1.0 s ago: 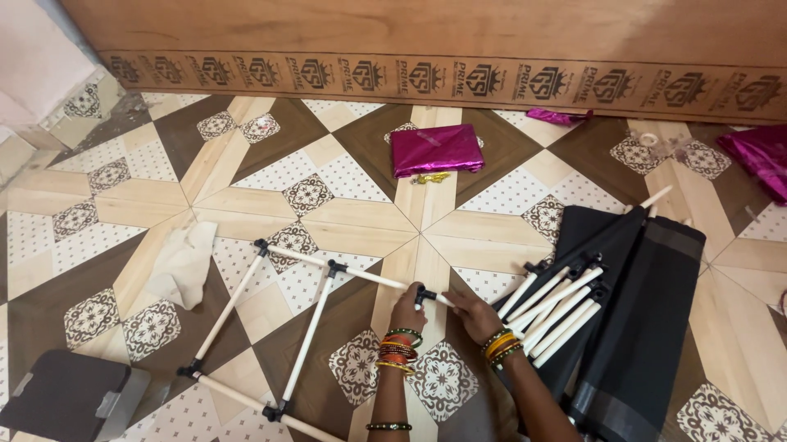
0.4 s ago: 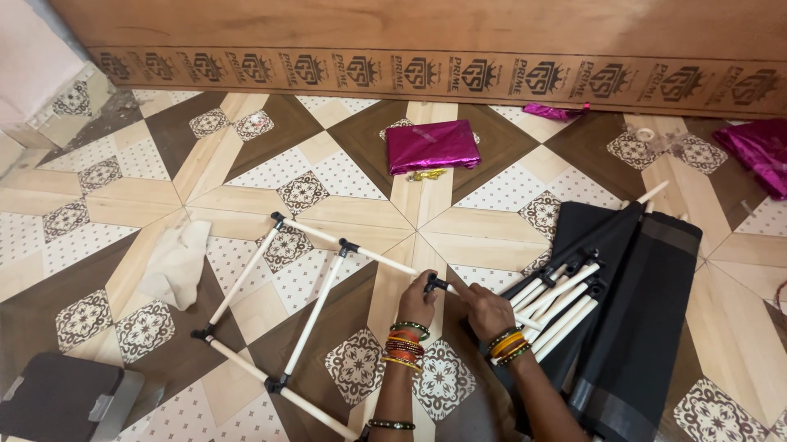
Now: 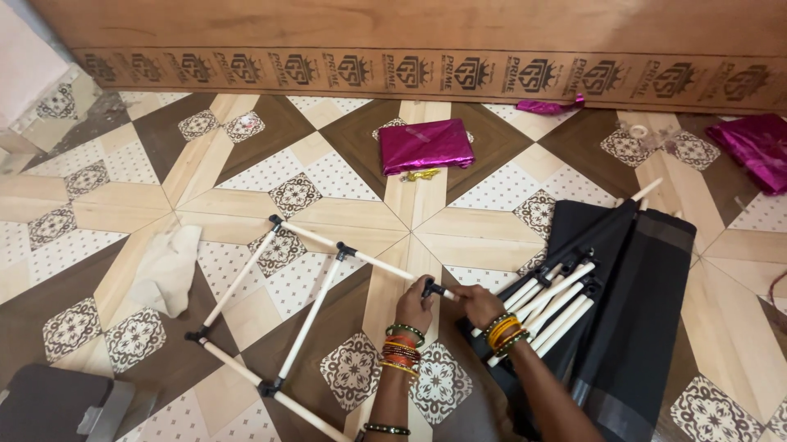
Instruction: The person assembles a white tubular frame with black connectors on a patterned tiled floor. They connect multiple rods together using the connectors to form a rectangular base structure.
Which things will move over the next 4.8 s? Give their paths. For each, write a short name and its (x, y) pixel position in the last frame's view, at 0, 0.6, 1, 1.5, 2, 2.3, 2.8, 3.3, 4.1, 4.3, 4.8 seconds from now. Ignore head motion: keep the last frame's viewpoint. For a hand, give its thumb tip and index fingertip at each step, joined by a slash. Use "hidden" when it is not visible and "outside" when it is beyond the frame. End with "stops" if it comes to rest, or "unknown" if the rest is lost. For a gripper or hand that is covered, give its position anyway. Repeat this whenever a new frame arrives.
white tubular frame with black connectors: (307, 320) (278, 301) (261, 302) (263, 305) (299, 274) (339, 239) (329, 234) (329, 242) stops
white rod with black multi-way connector: (529, 295) (529, 295) (529, 295) (529, 295) (529, 295) (529, 295) (520, 307) (451, 304) (426, 339) (425, 334) (424, 362)
plain white rod: hidden hidden hidden hidden hidden hidden hidden (539, 315) (539, 315) (543, 314) (487, 325)
left hand: (429, 297)/(431, 276) (388, 301)/(390, 284) (392, 321)/(380, 303) (316, 377)/(274, 401) (383, 335)/(349, 332) (383, 323)/(360, 310) (347, 324)/(317, 312) (447, 299)/(439, 285) (409, 314)/(425, 305) (418, 308)/(431, 304) (408, 315)/(421, 316)
right hand: (468, 299)/(445, 286) (484, 300)/(485, 290) (494, 326)/(503, 315) (500, 344)/(512, 332) (499, 345)/(511, 334) (498, 345)/(510, 332) (508, 345)/(527, 317) (456, 358)/(467, 327) (525, 339)/(545, 335) (518, 339)/(537, 339) (491, 333)/(511, 340)

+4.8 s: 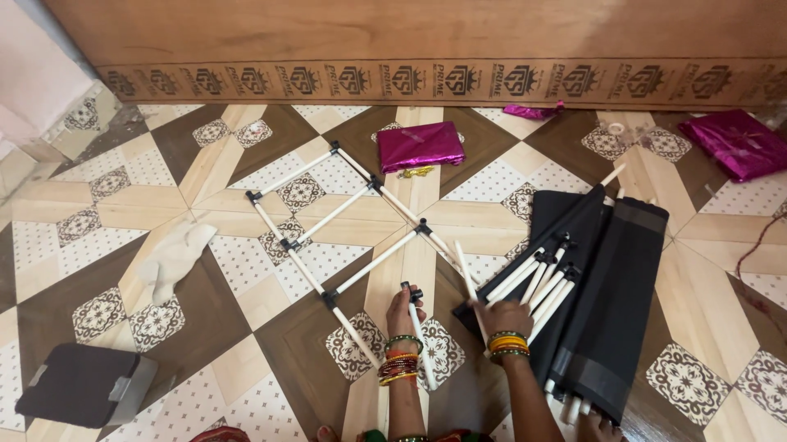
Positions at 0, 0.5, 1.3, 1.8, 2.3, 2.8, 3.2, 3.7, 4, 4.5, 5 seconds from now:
white rod with black multi-way connector: (421, 340) (427, 349) (415, 317) (413, 315) (414, 327) (415, 328) (391, 294) (370, 293) (349, 298) (351, 294) (355, 294)
white rod with black corner connector: (532, 285) (508, 308) (446, 290) (438, 298) (464, 304) (460, 302) (444, 297) (419, 322) (414, 319) (415, 325) (422, 326)
plain white rod: (471, 286) (404, 336) stops
left hand: (404, 288)/(415, 289) (406, 294)/(416, 297) (393, 278)/(409, 275) (394, 280)/(410, 277) (388, 282)/(405, 281) (393, 284)/(405, 281) (369, 264)/(380, 252) (328, 281)/(346, 257) (292, 309)/(307, 275) (293, 307)/(304, 274) (298, 306)/(309, 275)
right hand: (478, 302)/(497, 309) (503, 309)/(526, 284) (452, 296)/(462, 279) (445, 296)/(456, 288) (468, 309)/(476, 299) (465, 304)/(470, 300) (451, 299)/(443, 282) (432, 308)/(421, 306) (431, 308)/(412, 306) (434, 303)/(409, 286) (431, 306)/(417, 290)

